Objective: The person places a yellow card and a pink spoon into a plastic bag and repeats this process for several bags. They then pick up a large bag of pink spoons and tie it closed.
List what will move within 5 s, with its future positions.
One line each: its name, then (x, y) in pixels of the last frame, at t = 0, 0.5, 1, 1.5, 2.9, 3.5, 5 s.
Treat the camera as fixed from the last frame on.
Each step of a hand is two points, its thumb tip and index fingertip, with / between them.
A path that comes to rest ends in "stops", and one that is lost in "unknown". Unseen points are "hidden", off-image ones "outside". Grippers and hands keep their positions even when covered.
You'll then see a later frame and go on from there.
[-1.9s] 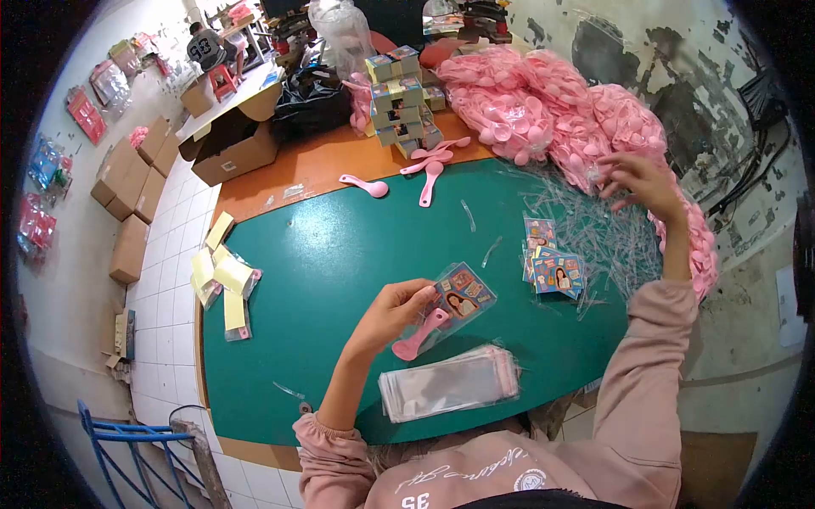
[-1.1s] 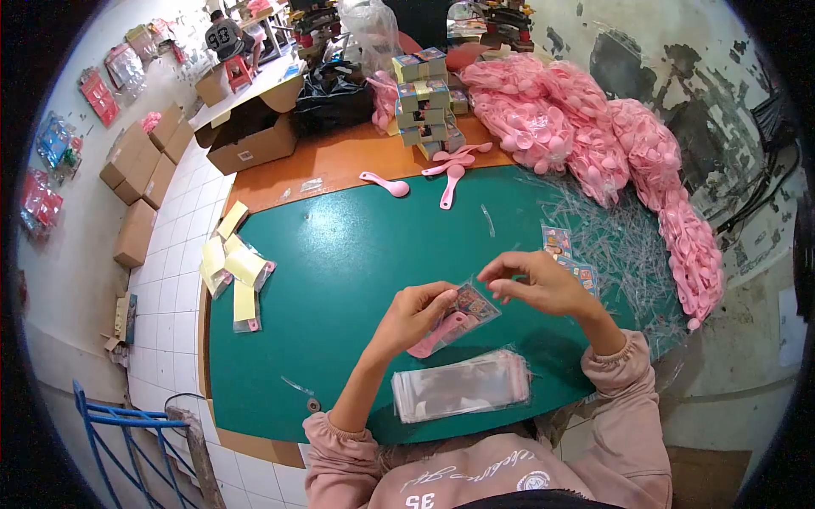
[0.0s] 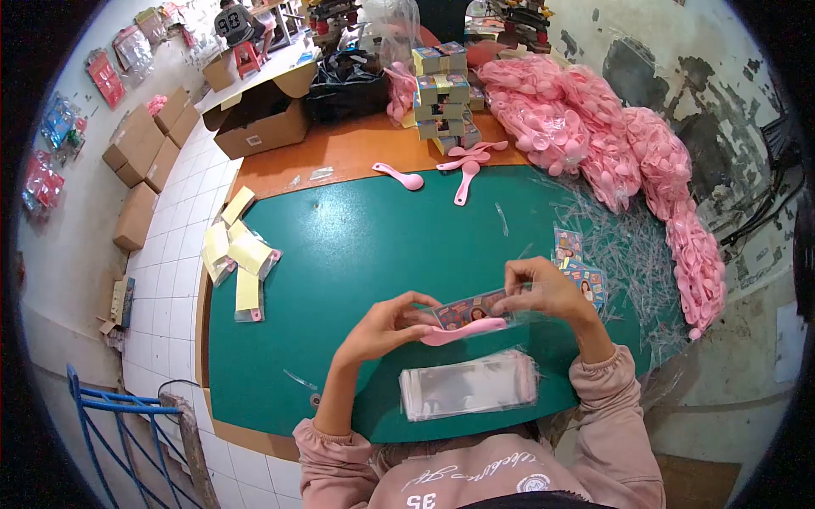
clear packet with card and pink spoon: (470, 317) (458, 307) (441, 268) (443, 268) (447, 271) (443, 273) (268, 231)
pink plastic spoon: (466, 182) (466, 182) (466, 182) (466, 182) (466, 182) (466, 182) (553, 299)
left hand: (433, 330)/(438, 305) (429, 310)/(428, 289) (429, 305)/(417, 276) (432, 313)/(423, 279) (438, 310)/(434, 308) (431, 309)/(431, 288) (489, 356)/(484, 346)
right hand: (499, 305)/(497, 294) (488, 309)/(485, 302) (453, 320)/(449, 301) (444, 334)/(448, 321) (469, 297)/(471, 299) (471, 296)/(467, 281) (572, 277)/(561, 272)

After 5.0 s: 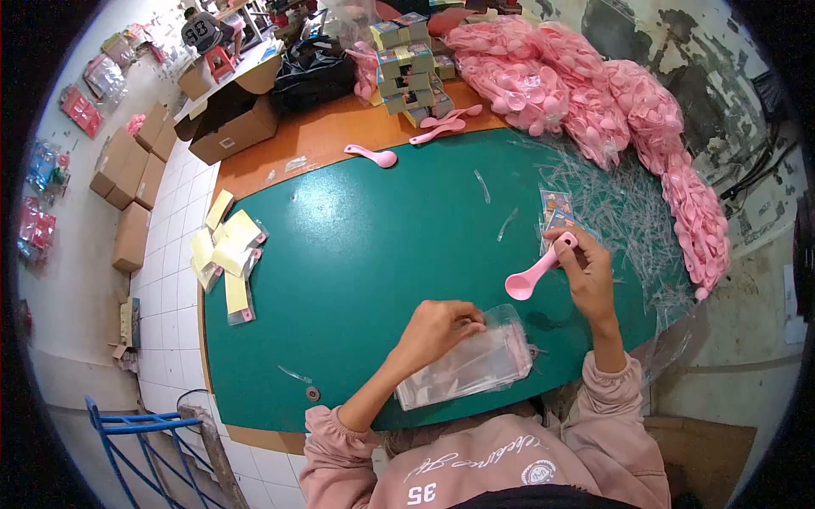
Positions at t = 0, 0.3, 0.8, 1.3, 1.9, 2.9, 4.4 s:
pink plastic spoon: (540, 267) (521, 295) (501, 274) (489, 284) (435, 327) (432, 325) (415, 268)
clear plastic bag: (481, 333) (464, 309) (463, 310) (453, 317) (451, 313) (441, 316) (405, 251)
picture card with yellow back: (572, 243) (572, 243) (572, 243) (572, 243) (572, 243) (493, 290) (403, 236)
left hand: (479, 332)/(474, 322) (469, 314)/(475, 304) (461, 302)/(458, 278) (467, 303)/(469, 283) (452, 284)/(472, 295) (448, 286)/(461, 291) (394, 281)/(382, 255)
right hand: (558, 242)/(546, 237) (531, 275)/(530, 267) (523, 256)/(522, 245) (504, 259)/(504, 245) (475, 334)/(466, 299) (514, 275)/(503, 262) (429, 296)/(424, 281)

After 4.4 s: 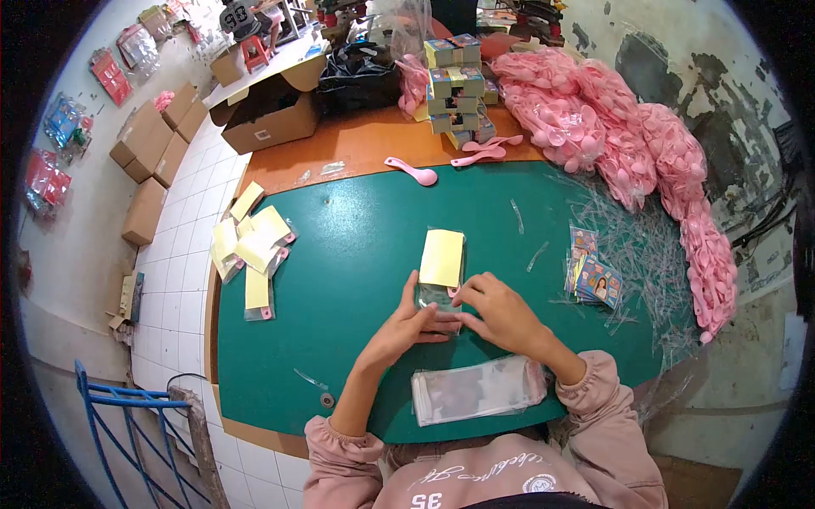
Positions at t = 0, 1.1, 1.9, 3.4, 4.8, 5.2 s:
clear packet with card and pink spoon: (274, 228) (274, 228) (274, 228) (242, 215) hidden hidden
pink plastic spoon: (452, 290) (463, 291) (477, 294) hidden hidden hidden
clear plastic bag: (442, 272) (449, 278) (459, 270) hidden hidden hidden
picture card with yellow back: (442, 257) (446, 263) (459, 263) hidden hidden hidden
pink plastic spoon: (413, 172) (413, 172) (413, 172) (413, 172) (536, 265) (530, 288)
clear plastic bag: hidden hidden hidden hidden (509, 371) (495, 344)
pile of yellow card packets: (248, 251) (248, 251) (248, 251) (226, 250) hidden hidden
left hand: (428, 300)/(416, 273) (430, 310)/(440, 276) (451, 317)/(451, 297) (263, 244)/(244, 224) (516, 363)/(513, 354) (494, 329)/(488, 318)
right hand: (461, 318)/(459, 303) (524, 323)/(528, 312) (482, 300)/(483, 295) (482, 298)/(478, 292) (540, 253)/(533, 241) (557, 273)/(560, 252)

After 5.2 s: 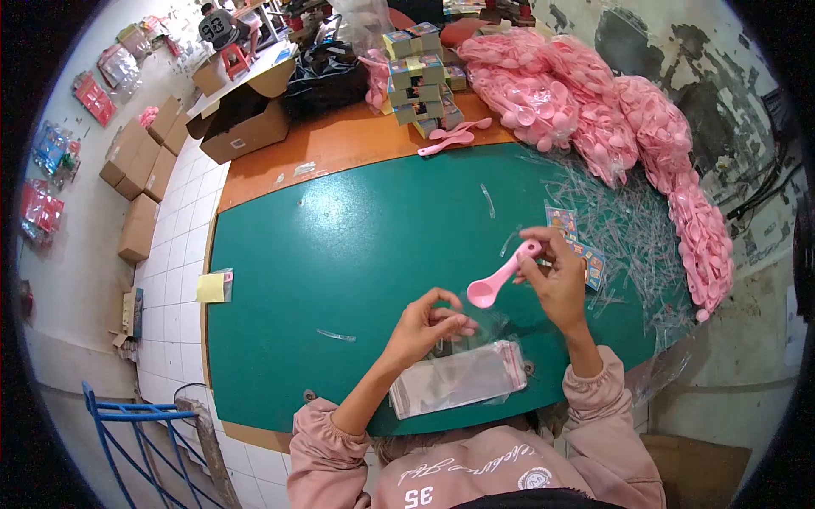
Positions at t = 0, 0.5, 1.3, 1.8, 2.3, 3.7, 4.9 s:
pink plastic spoon: (503, 274) (489, 281) (467, 295) (422, 317) (420, 309) (454, 300) (457, 283)
clear plastic bag: (466, 333) (451, 327) (457, 314) (434, 293) (434, 287) (458, 288) (438, 265)
picture card with yellow back: (590, 266) (590, 266) (590, 266) (580, 264) (624, 258) (457, 280) (428, 252)
left hand: (463, 317)/(458, 306) (448, 306)/(450, 290) (447, 301)/(466, 310) (385, 277)/(424, 274) (408, 268)/(437, 266) (430, 314)/(429, 268) (422, 277)/(456, 291)
right hand: (522, 256)/(524, 233) (512, 261)/(513, 245) (489, 279)/(498, 251) (582, 254)/(594, 233) (635, 250)/(641, 240) (477, 286)/(488, 277) (450, 299)/(437, 263)

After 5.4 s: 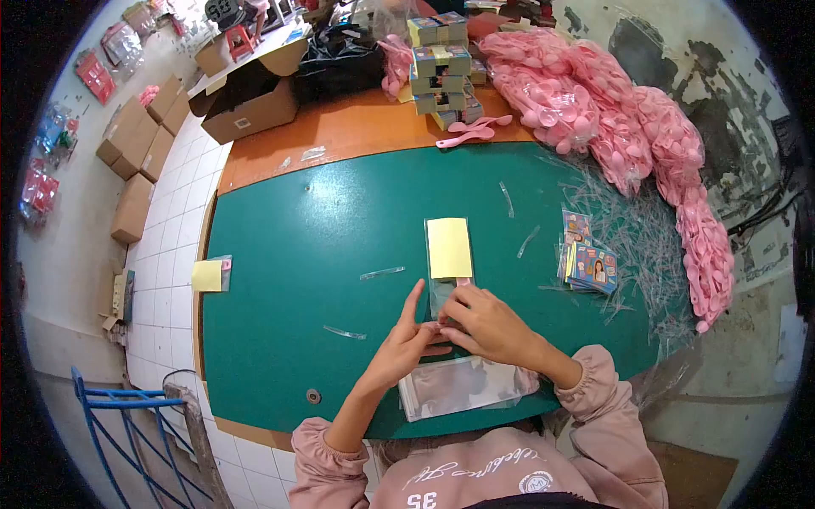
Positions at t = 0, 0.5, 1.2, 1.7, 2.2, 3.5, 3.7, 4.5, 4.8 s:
pink plastic spoon: (463, 282) (463, 290) (573, 248) (527, 281) (469, 340) (482, 291) (480, 304) (476, 301) (421, 269)
clear plastic bag: (450, 263) (451, 267) (578, 269) (542, 289) (479, 325) (465, 284) (463, 276) (457, 274) (396, 243)
picture card with yellow back: (448, 248) (449, 255) (581, 289) (554, 297) (506, 307) (463, 260) (463, 267) (455, 264) (391, 234)
left hand: (434, 325)/(419, 284) (432, 316)/(419, 276) (473, 313)/(479, 292) (452, 274)/(463, 271) (433, 301)/(453, 325) (446, 314)/(439, 281) (454, 321)/(452, 311) (448, 312)/(442, 302) (390, 281)/(379, 249)
right hand: (448, 333)/(449, 319) (446, 339)/(449, 330) (636, 217)/(640, 215) (530, 265)/(515, 235) (452, 366)/(441, 322) (488, 307)/(492, 295) (488, 314)/(493, 305) (488, 298)/(484, 286) (487, 301)/(479, 285)

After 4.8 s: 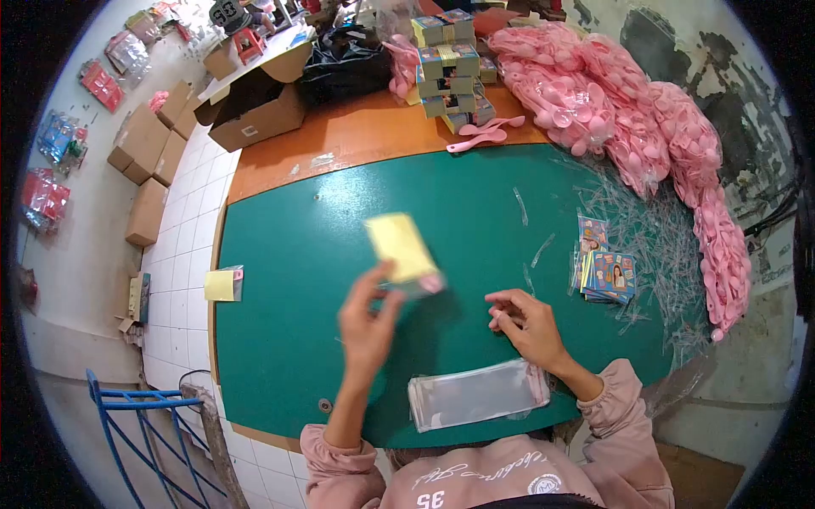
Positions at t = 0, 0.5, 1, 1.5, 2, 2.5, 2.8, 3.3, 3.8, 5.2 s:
pink plastic spoon: (430, 282) (277, 276) stops
clear plastic bag: (405, 256) (258, 277) stops
picture card with yellow back: (400, 247) (253, 274) stops
clear plastic bag: hidden hidden hidden hidden hidden hidden hidden (496, 388) (494, 357) (477, 347)
pink plastic spoon: hidden hidden hidden (475, 142) (475, 142) (475, 142) (469, 144) (488, 237) (495, 279) (495, 279)
pink plastic spoon: hidden hidden hidden hidden hidden hidden hidden (483, 259) (505, 283) (530, 302)
pink plastic spoon: hidden hidden hidden hidden hidden hidden hidden (552, 252) (526, 324) (526, 324)
thin clear plastic strip: (392, 284) (392, 284) (504, 278) hidden hidden hidden hidden hidden hidden hidden
left hand: (399, 295)/(387, 263) (387, 350)/(365, 302) (528, 243)/(493, 179) (373, 261)/(394, 249) (387, 264)/(399, 254) (485, 371)/(481, 347) (500, 387)/(500, 360) (493, 379)/(495, 366) (476, 356)/(473, 343) (478, 350)/(484, 345)
right hand: (499, 314)/(490, 297) (510, 344)/(506, 328) (540, 321)/(548, 271) (577, 218)/(591, 196) (659, 198)/(654, 190) (589, 163)/(583, 141) (482, 142)/(481, 124) (507, 262)/(506, 251) (518, 287)/(516, 282) (551, 276)/(545, 274)

